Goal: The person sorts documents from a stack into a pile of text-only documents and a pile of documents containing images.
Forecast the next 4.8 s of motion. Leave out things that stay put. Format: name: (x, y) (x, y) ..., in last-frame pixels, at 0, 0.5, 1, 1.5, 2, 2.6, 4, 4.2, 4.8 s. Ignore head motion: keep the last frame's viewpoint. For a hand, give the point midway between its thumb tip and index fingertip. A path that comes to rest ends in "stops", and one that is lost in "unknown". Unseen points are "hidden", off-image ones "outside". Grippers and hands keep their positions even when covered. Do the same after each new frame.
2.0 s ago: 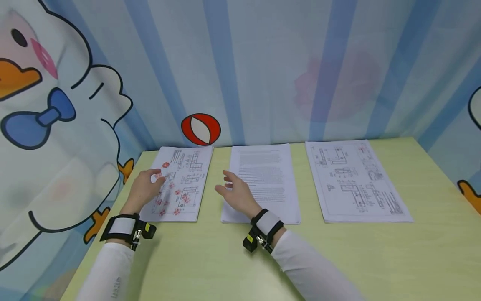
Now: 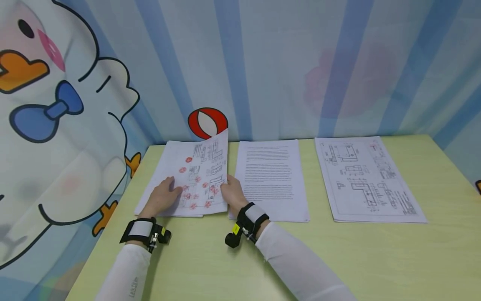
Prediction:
technical drawing sheet with red stamps: (197, 176) (210, 161) (225, 149) (253, 140) (289, 140) (334, 147) (366, 176) stops
left hand: (181, 180) (184, 175) (202, 163) (227, 158) (261, 159) (299, 174) (327, 192) (327, 191) (322, 181)
right hand: (223, 177) (238, 170) (255, 160) (283, 153) (317, 150) (365, 155) (393, 183) (394, 185) (392, 180)

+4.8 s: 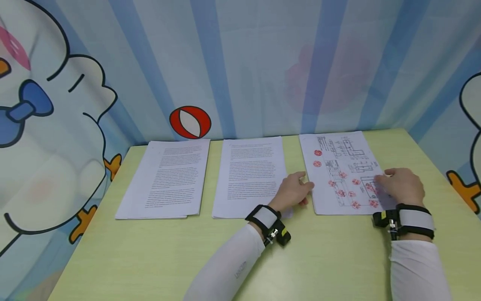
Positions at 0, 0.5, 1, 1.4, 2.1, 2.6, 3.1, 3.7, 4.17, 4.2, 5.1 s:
plain text sheet: (166, 177) (166, 177) (166, 177) (166, 177) (166, 177) (170, 177) (178, 175) (194, 154) (226, 152) (229, 151) (253, 173)
left hand: (306, 177) (278, 163) (215, 154) (179, 160) (156, 176) (155, 176) (160, 177) (178, 164) (205, 159) (207, 159) (226, 175)
right hand: (372, 174) (340, 156) (292, 155) (261, 157) (211, 172) (202, 176) (212, 178) (228, 165) (257, 160) (259, 160) (280, 178)

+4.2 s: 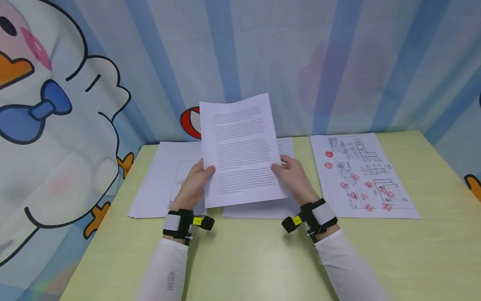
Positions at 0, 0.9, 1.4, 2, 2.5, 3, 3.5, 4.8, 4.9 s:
plain text sheet: (241, 151) (263, 173) stops
sheet with small corner technical drawing: (173, 177) (173, 177) (173, 177) (173, 177) (173, 177) (173, 177) (173, 177) (199, 167) (202, 164)
left hand: (217, 158) (236, 175) (233, 177) (227, 170) (195, 157) (172, 162) (164, 182) (180, 177) (179, 173)
right hand: (269, 160) (290, 179) (292, 182) (290, 175) (261, 168) (229, 169) (215, 176) (224, 174) (227, 172)

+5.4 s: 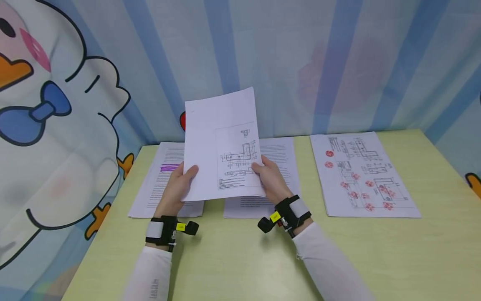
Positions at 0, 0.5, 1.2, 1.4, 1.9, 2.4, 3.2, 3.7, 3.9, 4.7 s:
sheet with small corner technical drawing: (222, 145) (253, 142) (309, 138) (325, 141) (358, 156) (362, 171) (362, 173) stops
left hand: (199, 161) (229, 159) (274, 162) (287, 167) (313, 178) (321, 194) (319, 193) (318, 177) (309, 168) (239, 155)
right hand: (251, 157) (281, 153) (337, 146) (352, 149) (383, 157) (387, 169) (384, 180) (365, 164) (347, 155) (280, 153)

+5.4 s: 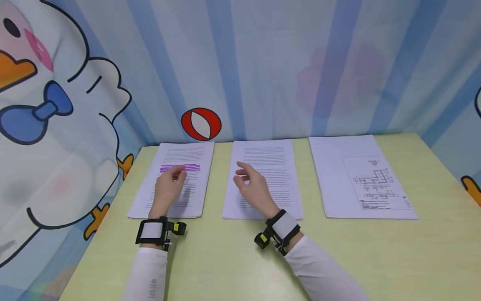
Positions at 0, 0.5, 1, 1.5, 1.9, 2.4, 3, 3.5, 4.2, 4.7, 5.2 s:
text sheet with purple highlighting: (183, 181) (183, 181) (180, 177) (187, 176) (193, 170) (207, 153) (245, 150) (265, 159) (263, 173) (264, 176) (263, 177)
left hand: (189, 168) (165, 178) (169, 180) (172, 177) (172, 174) (183, 166) (218, 164) (237, 173) (233, 179) (230, 184) (226, 176)
right hand: (235, 168) (213, 178) (213, 177) (211, 181) (216, 177) (233, 169) (268, 166) (289, 170) (289, 178) (290, 181) (289, 175)

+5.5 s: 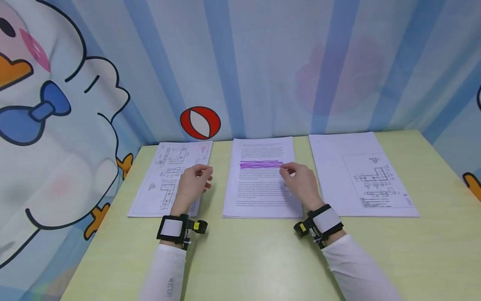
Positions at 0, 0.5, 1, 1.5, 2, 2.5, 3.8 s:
full-page technical drawing sheet: (173, 177) (173, 177) (173, 177) (173, 177) (177, 178) (183, 178) (235, 146)
left hand: (214, 168) (182, 165) (166, 172) (162, 181) (164, 182) (174, 182) (210, 161)
right hand: (278, 167) (251, 162) (224, 169) (211, 178) (207, 178) (209, 181) (263, 158)

